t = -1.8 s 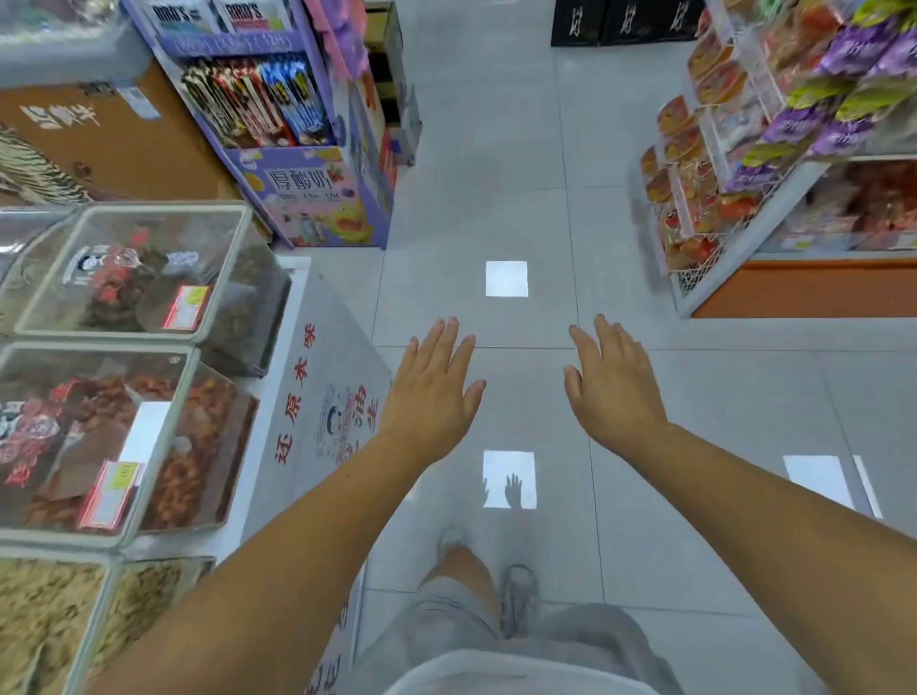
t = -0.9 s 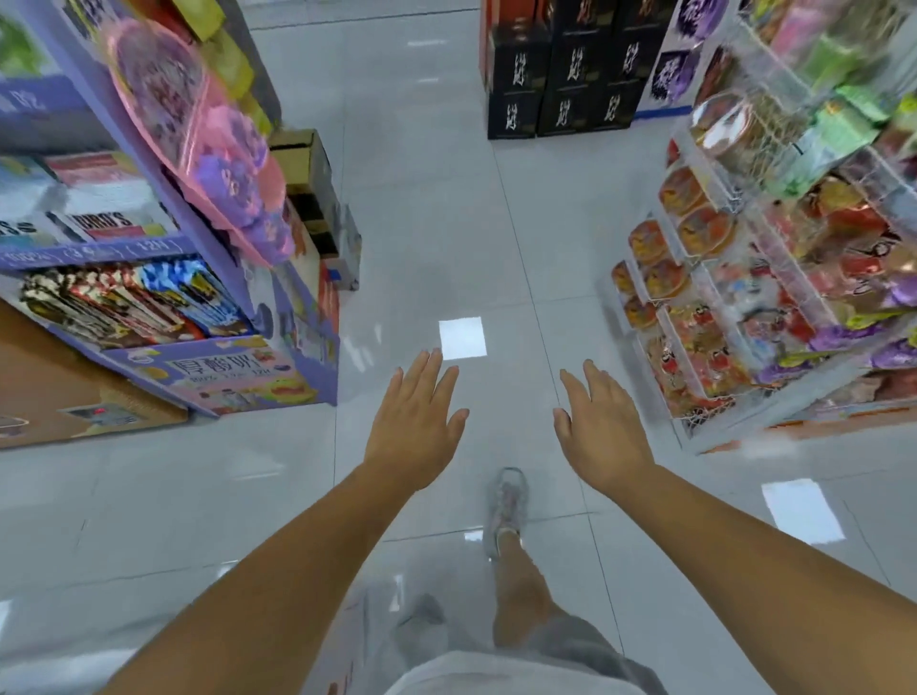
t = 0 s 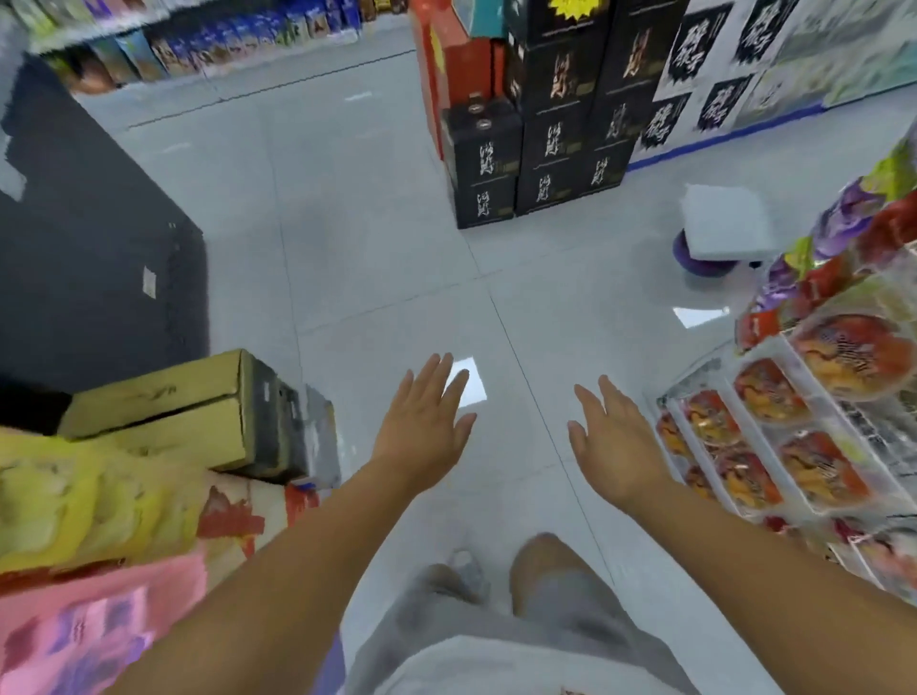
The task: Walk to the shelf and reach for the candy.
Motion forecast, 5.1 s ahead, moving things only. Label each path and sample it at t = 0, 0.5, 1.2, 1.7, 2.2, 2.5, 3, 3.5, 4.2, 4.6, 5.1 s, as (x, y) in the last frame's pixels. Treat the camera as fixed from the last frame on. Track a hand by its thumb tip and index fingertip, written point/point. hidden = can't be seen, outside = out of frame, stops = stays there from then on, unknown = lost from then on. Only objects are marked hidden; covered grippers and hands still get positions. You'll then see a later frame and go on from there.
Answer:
left hand: (474, 406)/(461, 363) (540, 189)/(543, 168) (707, 85)/(729, 83) (827, 83)/(855, 90) (897, 106)/outside (914, 115)/outside outside outside outside outside outside
right hand: (575, 418)/(582, 383) (618, 217)/(630, 206) (729, 144)/(751, 152) (811, 144)/(831, 158) (851, 145)/(868, 168) (864, 143)/(879, 167) (913, 131)/outside outside outside outside outside

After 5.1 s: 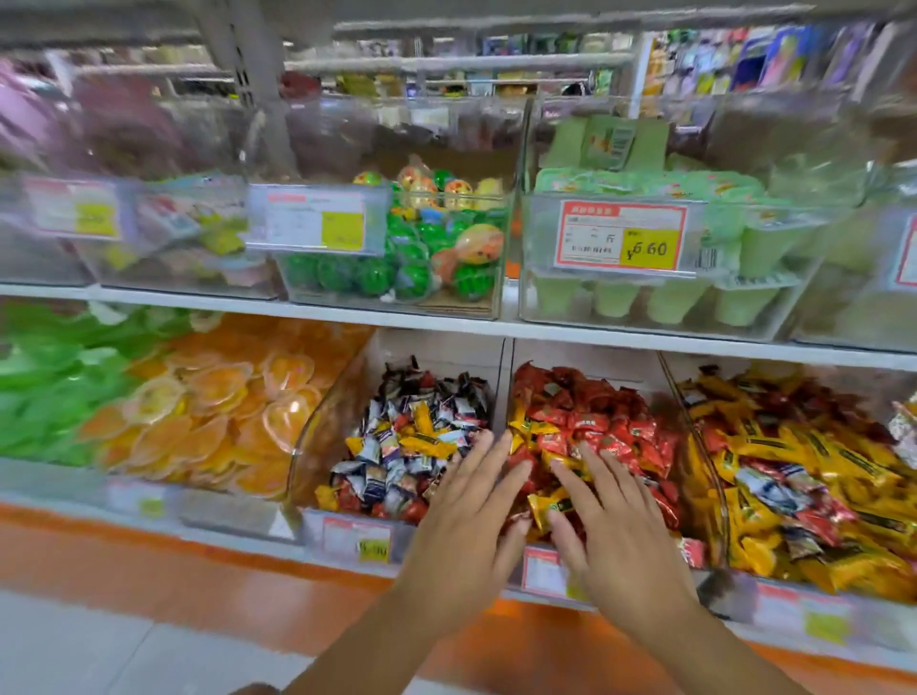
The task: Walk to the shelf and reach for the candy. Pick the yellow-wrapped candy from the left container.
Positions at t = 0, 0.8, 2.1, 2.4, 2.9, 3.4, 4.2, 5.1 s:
bunch of yellow-wrapped candies: (427, 446) (425, 446) (417, 431) (373, 400) (324, 411) (342, 411) (395, 423) (415, 427)
left hand: (527, 509)/(527, 452) (407, 444)/(416, 406) (406, 436)/(404, 423) (386, 422)/(375, 402) (334, 418)/(334, 402) (350, 420)/(349, 401) (413, 436)/(403, 404) (436, 441)/(420, 423)
right hand: (549, 507)/(555, 472) (497, 439)/(488, 399) (442, 418)/(437, 407) (393, 426)/(388, 410) (408, 447)/(385, 427) (411, 451)/(396, 445) (408, 427)/(378, 392) (427, 394)/(400, 358)

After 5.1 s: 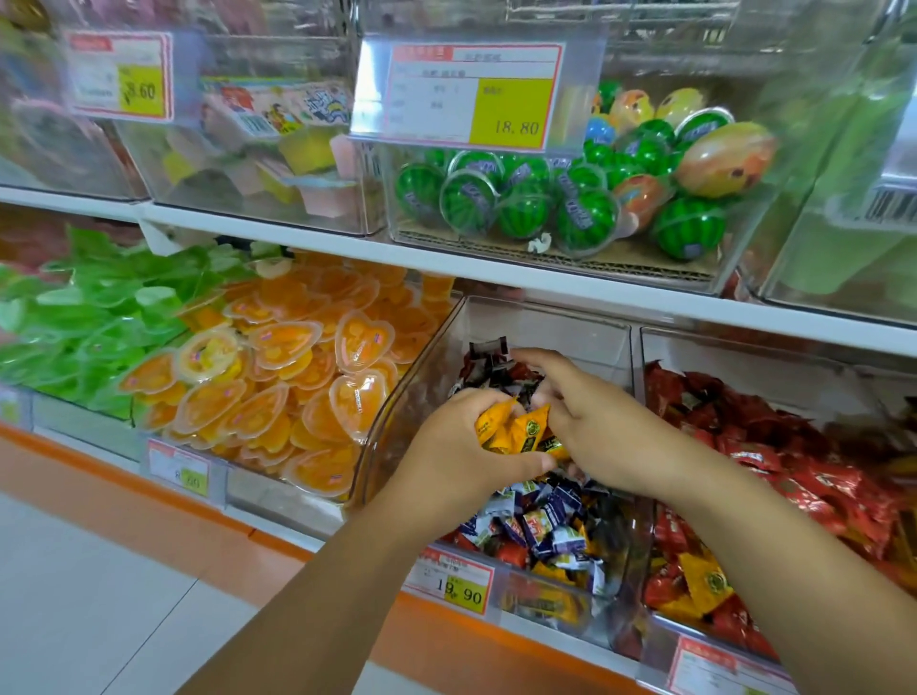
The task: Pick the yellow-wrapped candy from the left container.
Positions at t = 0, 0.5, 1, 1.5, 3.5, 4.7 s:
bunch of yellow-wrapped candies: (513, 427) (439, 401) (404, 383) (403, 376) (401, 383) (407, 384)
bunch of yellow-wrapped candies: hidden hidden (457, 429) hidden (506, 420) (480, 412)
left hand: (557, 456)/(532, 427) (457, 427)/(450, 385) (433, 405)/(404, 379) (433, 388)/(391, 334) (432, 395)/(384, 339) (427, 402)/(386, 347)
right hand: (542, 389)/(509, 337) (536, 407)/(514, 398) (449, 442)/(441, 439) (442, 454)/(446, 446) (500, 444)/(486, 427) (452, 453)/(496, 453)

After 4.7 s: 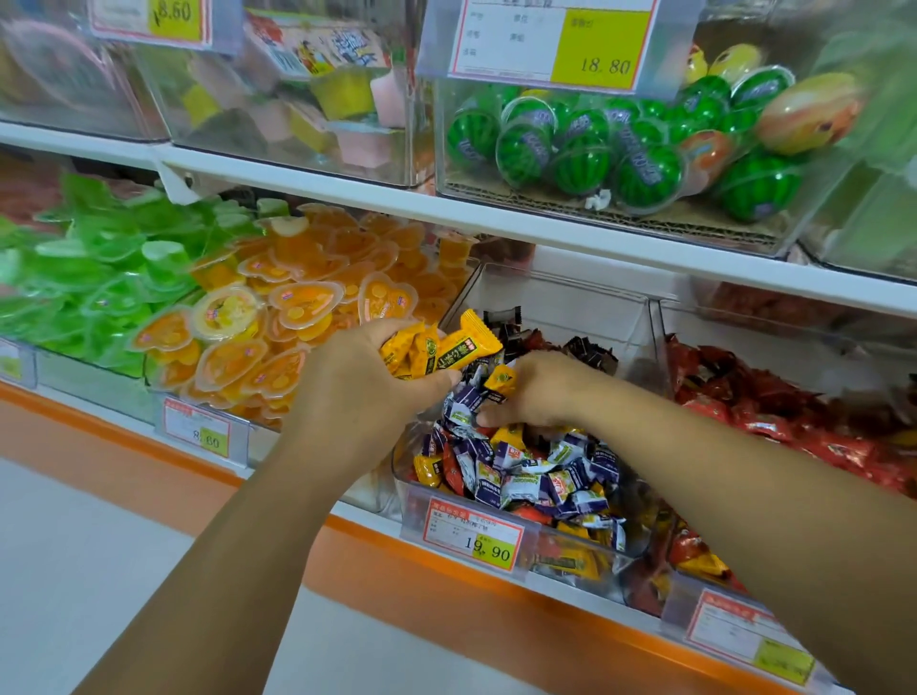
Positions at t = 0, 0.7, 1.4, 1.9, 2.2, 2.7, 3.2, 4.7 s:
bunch of yellow-wrapped candies: (437, 347) (406, 340) (404, 345) (420, 341) (421, 341) (419, 340) (416, 339) (692, 368)
bunch of yellow-wrapped candies: (500, 380) (436, 436) (501, 368) (530, 339) (531, 379) (467, 405) (460, 451) (787, 403)
left hand: (461, 364)/(414, 309) (433, 358)/(401, 328) (425, 361)/(391, 318) (439, 361)/(398, 306) (443, 358)/(396, 300) (443, 359)/(403, 305) (436, 357)/(399, 304) (759, 398)/(732, 367)
right hand: (472, 418)/(514, 420) (452, 472)/(429, 451) (497, 415)/(493, 379) (514, 370)/(517, 363) (505, 435)/(561, 420) (466, 438)/(457, 400) (481, 463)/(443, 446) (785, 425)/(815, 442)

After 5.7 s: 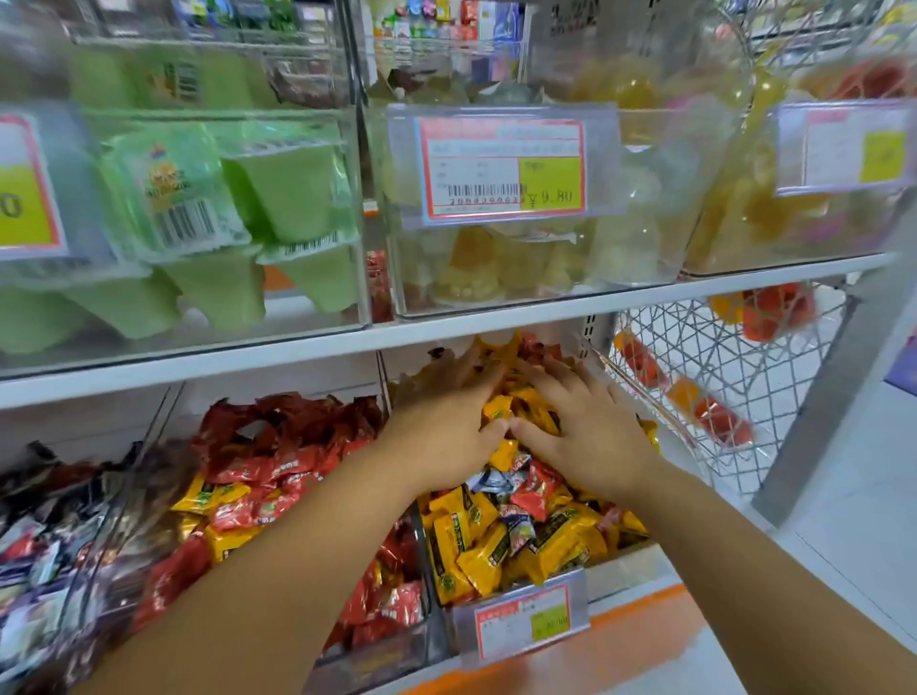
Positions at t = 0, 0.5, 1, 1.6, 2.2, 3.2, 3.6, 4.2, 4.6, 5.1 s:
bunch of yellow-wrapped candies: (499, 407) (448, 397) (448, 397) hidden hidden hidden hidden hidden hidden hidden
bunch of yellow-wrapped candies: (534, 411) (487, 380) (487, 380) hidden hidden hidden hidden hidden hidden hidden
bunch of yellow-wrapped candies: hidden hidden hidden hidden (64, 601) outside outside outside outside outside
left hand: (513, 415)/(513, 348) (388, 463)/(379, 369) outside outside outside outside outside outside outside outside
right hand: (511, 418)/(517, 354) (483, 397)/(488, 371) (12, 598)/outside (104, 593)/(119, 562) (4, 598)/(50, 580) outside (108, 683)/(92, 609) outside outside outside

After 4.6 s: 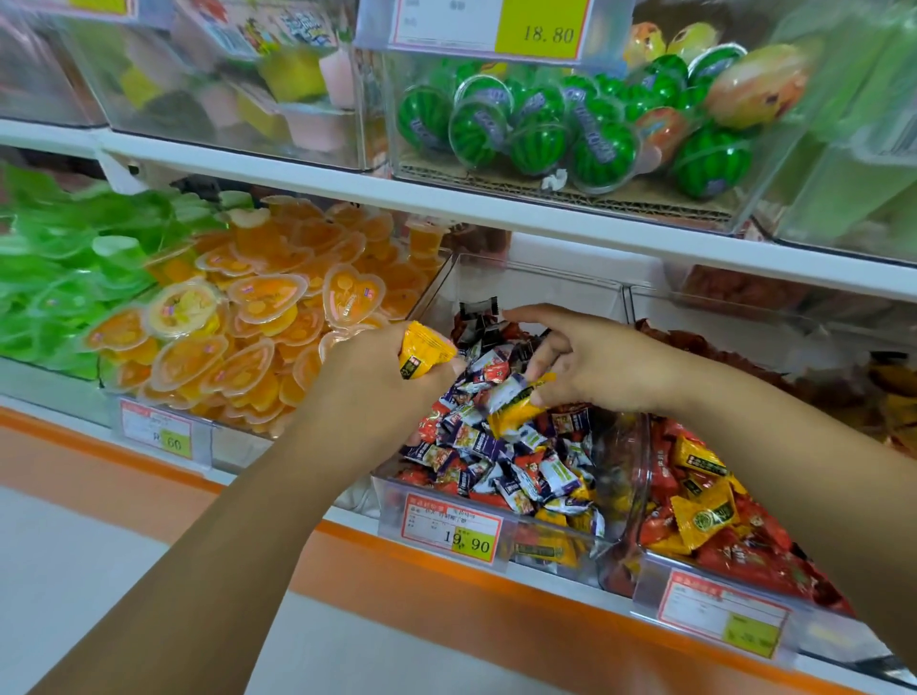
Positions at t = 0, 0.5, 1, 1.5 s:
bunch of yellow-wrapped candies: (424, 350) (473, 392) (356, 339) (372, 342)
left hand: (460, 351)/(446, 367) (502, 413)/(515, 389) (402, 339)/(366, 387) (413, 342)/(396, 364)
right hand: (523, 397)/(498, 309) (493, 380)/(478, 298) (463, 494)/(407, 467) (495, 427)/(439, 398)

